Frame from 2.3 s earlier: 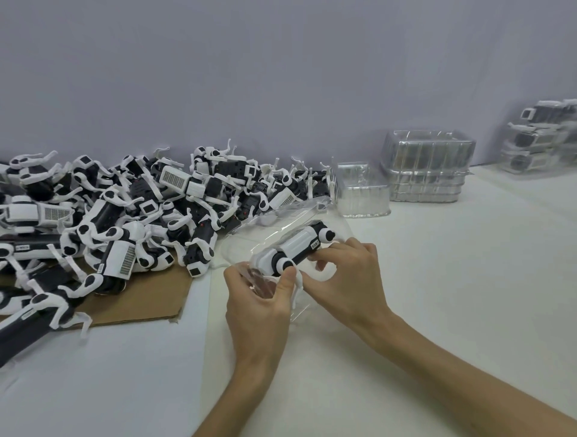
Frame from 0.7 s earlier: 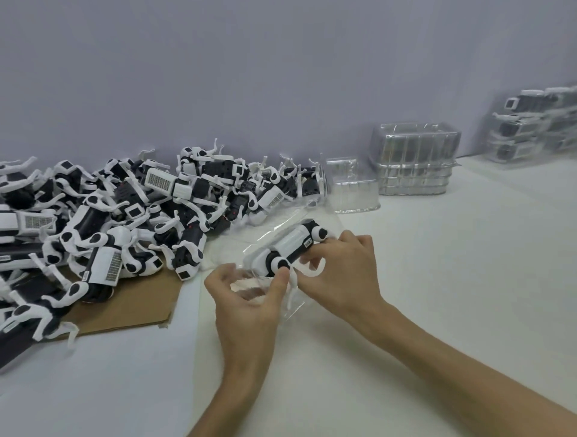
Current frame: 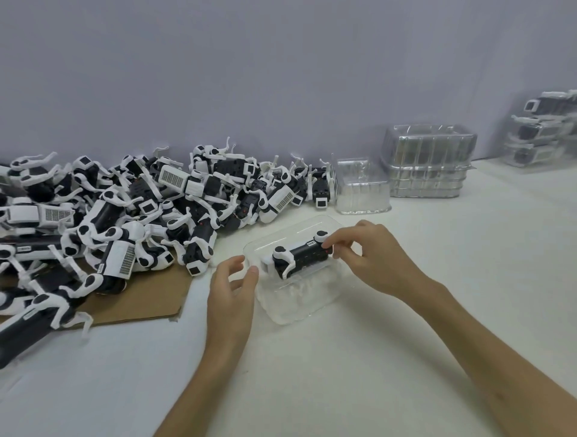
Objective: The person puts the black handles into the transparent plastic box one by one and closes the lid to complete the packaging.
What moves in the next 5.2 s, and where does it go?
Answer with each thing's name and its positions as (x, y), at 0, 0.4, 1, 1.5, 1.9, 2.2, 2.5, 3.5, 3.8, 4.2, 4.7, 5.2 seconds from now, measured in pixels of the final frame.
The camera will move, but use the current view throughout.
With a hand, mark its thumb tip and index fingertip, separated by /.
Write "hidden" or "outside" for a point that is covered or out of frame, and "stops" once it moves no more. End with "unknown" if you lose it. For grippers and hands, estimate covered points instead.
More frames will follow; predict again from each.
black and white robot dog toy: (298, 255) (344, 258) (414, 229) hidden hidden hidden hidden hidden hidden hidden hidden hidden
clear plastic tray: (298, 269) (356, 271) (423, 245) hidden hidden hidden hidden hidden hidden hidden hidden hidden
small stack of clear plastic trays: (362, 187) (362, 187) (362, 187) (362, 187) (355, 183) (355, 188) (355, 202) (270, 231) (272, 230) (272, 230) (267, 230) (272, 226)
left hand: (252, 266)/(246, 255) (275, 267)/(288, 253) (235, 267)/(248, 257) (243, 271)/(258, 262) (296, 300)/(297, 272) (297, 298)/(298, 269) (298, 298)/(297, 267) (263, 264)/(277, 256) (275, 270)/(282, 261) (276, 272)/(281, 264) (281, 268)/(281, 264) (278, 257)/(282, 257)
right hand: (337, 243)/(319, 245) (345, 224)/(324, 217) (339, 236)/(347, 217) (389, 232)/(381, 222) (351, 204)/(347, 177) (359, 205)/(356, 187) (347, 218)/(352, 202) (287, 284)/(279, 254) (286, 275)/(284, 265) (288, 275)/(289, 272) (288, 270)/(301, 262) (299, 256)/(301, 251)

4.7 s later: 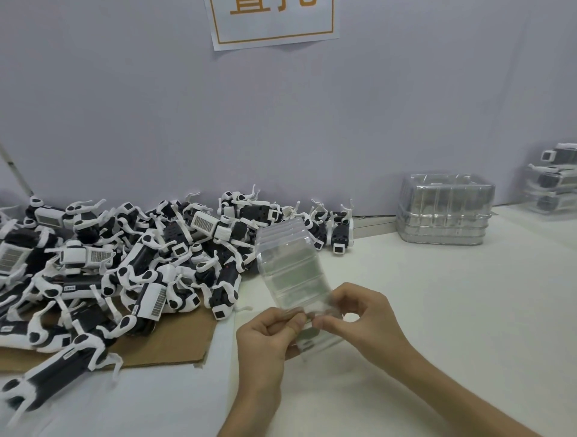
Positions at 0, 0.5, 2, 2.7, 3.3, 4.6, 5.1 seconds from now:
small stack of clear plastic trays: (296, 282) (301, 277) (405, 240) (404, 273) (389, 251) (391, 243) (391, 243)
clear plastic tray: hidden hidden (251, 278) (258, 286) (259, 288) (332, 327) (348, 376)
left hand: (306, 318)/(307, 314) (305, 307)/(308, 307) (216, 298)/(221, 293) (223, 300)/(227, 297) (224, 302)/(228, 297) (300, 349)/(294, 319) (296, 334)/(298, 309)
right hand: (314, 321)/(326, 312) (323, 305)/(325, 300) (398, 247)/(424, 221) (373, 292)/(369, 263) (392, 290)/(374, 287) (358, 309)/(343, 275) (350, 322)/(337, 307)

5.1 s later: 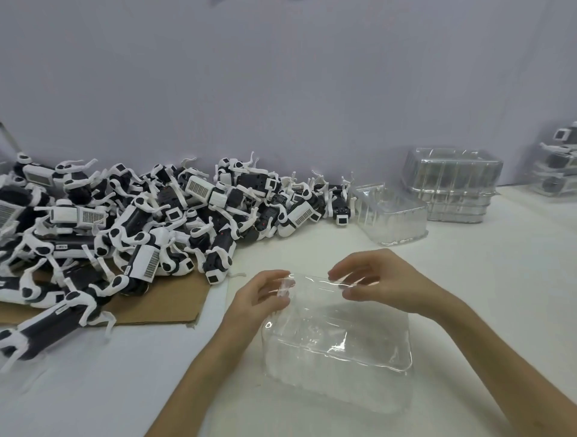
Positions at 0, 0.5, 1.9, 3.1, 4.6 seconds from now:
clear plastic tray: (337, 341) (296, 300) (293, 305) (311, 311) (303, 268)
black and white robot dog toy: (219, 254) (219, 254) (247, 257) (310, 264) (298, 262)
left hand: (288, 299)/(291, 275) (226, 266)/(204, 251) (199, 244)/(194, 245) (262, 296)/(266, 256) (266, 274)/(242, 247)
right hand: (343, 290)/(330, 275) (344, 268)/(332, 259) (315, 276)/(326, 221) (337, 259)/(339, 272) (337, 257)/(339, 220)

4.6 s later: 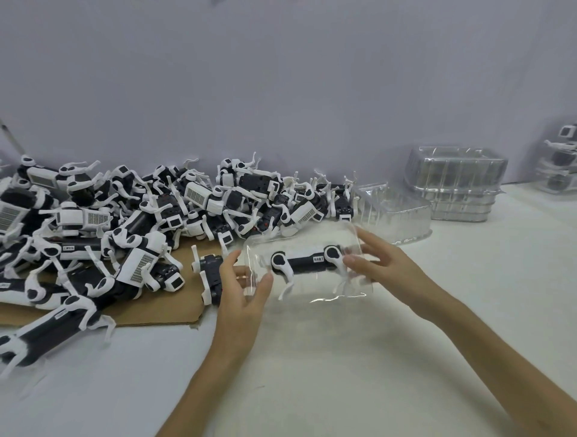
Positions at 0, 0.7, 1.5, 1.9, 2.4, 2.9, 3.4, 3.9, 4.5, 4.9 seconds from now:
clear plastic tray: (307, 268) (304, 276) (305, 275) (302, 273) (302, 273) (307, 273) (310, 275) (308, 275) (326, 296) (332, 295)
black and white robot dog toy: (302, 262) (302, 264) (302, 265) (302, 265) (307, 262) (312, 267) (316, 267) (308, 266) (325, 280) (324, 280)
left hand: (269, 275)/(245, 248) (288, 289)/(255, 249) (297, 293)/(261, 260) (295, 288)/(268, 266) (293, 284)/(259, 272) (316, 291)/(272, 284) (314, 294)/(268, 287) (279, 271)/(261, 270) (281, 279)/(270, 257) (282, 281)/(271, 258)
right hand: (341, 257)/(343, 220) (342, 265)/(344, 224) (340, 261)/(343, 233) (341, 256)/(336, 238) (343, 256)/(352, 241) (315, 289)/(329, 283) (315, 292)/(332, 290) (352, 254)/(346, 249) (341, 265)/(327, 242) (314, 287)/(311, 300)

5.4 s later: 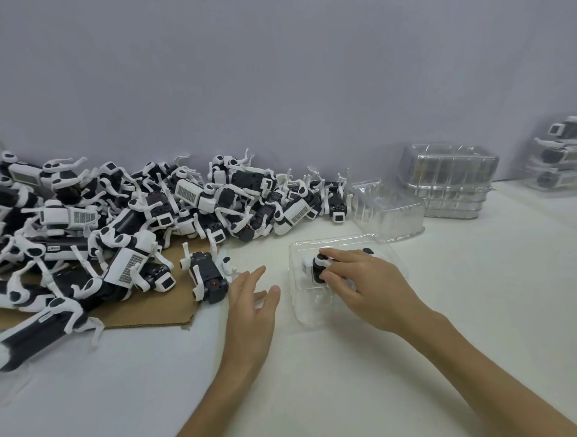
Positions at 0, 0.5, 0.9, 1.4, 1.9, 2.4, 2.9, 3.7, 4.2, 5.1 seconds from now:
small stack of clear plastic trays: (388, 211) (388, 211) (388, 211) (388, 211) (374, 208) (384, 222) (305, 246) (289, 248) (291, 256) (298, 256)
clear plastic tray: (345, 279) (394, 260) (416, 264) hidden hidden hidden hidden hidden outside outside
black and white robot dog toy: (338, 266) (393, 252) (409, 252) hidden hidden hidden hidden hidden hidden hidden
left hand: (272, 284)/(267, 263) (271, 287)/(269, 267) (274, 289)/(273, 269) (275, 289)/(275, 272) (276, 294)/(278, 278) (283, 298)/(286, 285) (281, 281)/(293, 274) (289, 290)/(298, 282) (300, 295)/(285, 301) (312, 292)/(306, 297)
right hand: (326, 272)/(322, 284) (387, 242)/(389, 259) (313, 267)/(330, 243) (409, 245)/(408, 231) (384, 229)/(388, 198) (374, 255)/(391, 237) (322, 289)/(335, 300) (332, 273)/(318, 262) (309, 298)/(316, 273) (336, 266)/(330, 273)

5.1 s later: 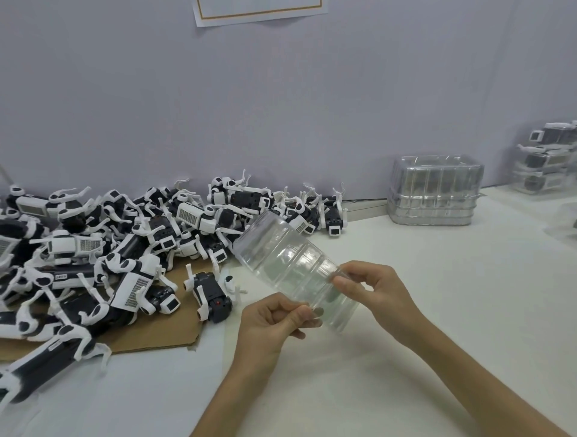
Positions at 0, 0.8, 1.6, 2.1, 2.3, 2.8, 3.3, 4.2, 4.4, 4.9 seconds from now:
small stack of clear plastic trays: (296, 271) (420, 224) (376, 230) stops
clear plastic tray: hidden (297, 297) (289, 291) (329, 270) (354, 275) (339, 326) (335, 320) (335, 320) (335, 320) (328, 326)
black and white robot dog toy: (212, 296) (212, 296) (212, 296) (212, 296) (212, 296) (213, 294) (236, 264) (304, 262) (326, 248) (323, 277)
left hand: (313, 305)/(307, 310) (256, 289)/(264, 293) (246, 290)/(253, 292) (280, 302)/(282, 294) (233, 294)/(210, 278) (216, 298)/(221, 289) (245, 282)/(240, 281) (326, 316)/(311, 322) (293, 299)/(288, 309) (269, 296)/(272, 281)
right hand: (334, 279)/(329, 286) (405, 237)/(417, 249) (381, 275)/(370, 271) (362, 272)/(363, 259) (383, 254)/(381, 243) (383, 277)/(365, 274) (369, 269)/(359, 260) (337, 290)/(327, 261) (362, 266)/(355, 245) (354, 277)/(343, 263)

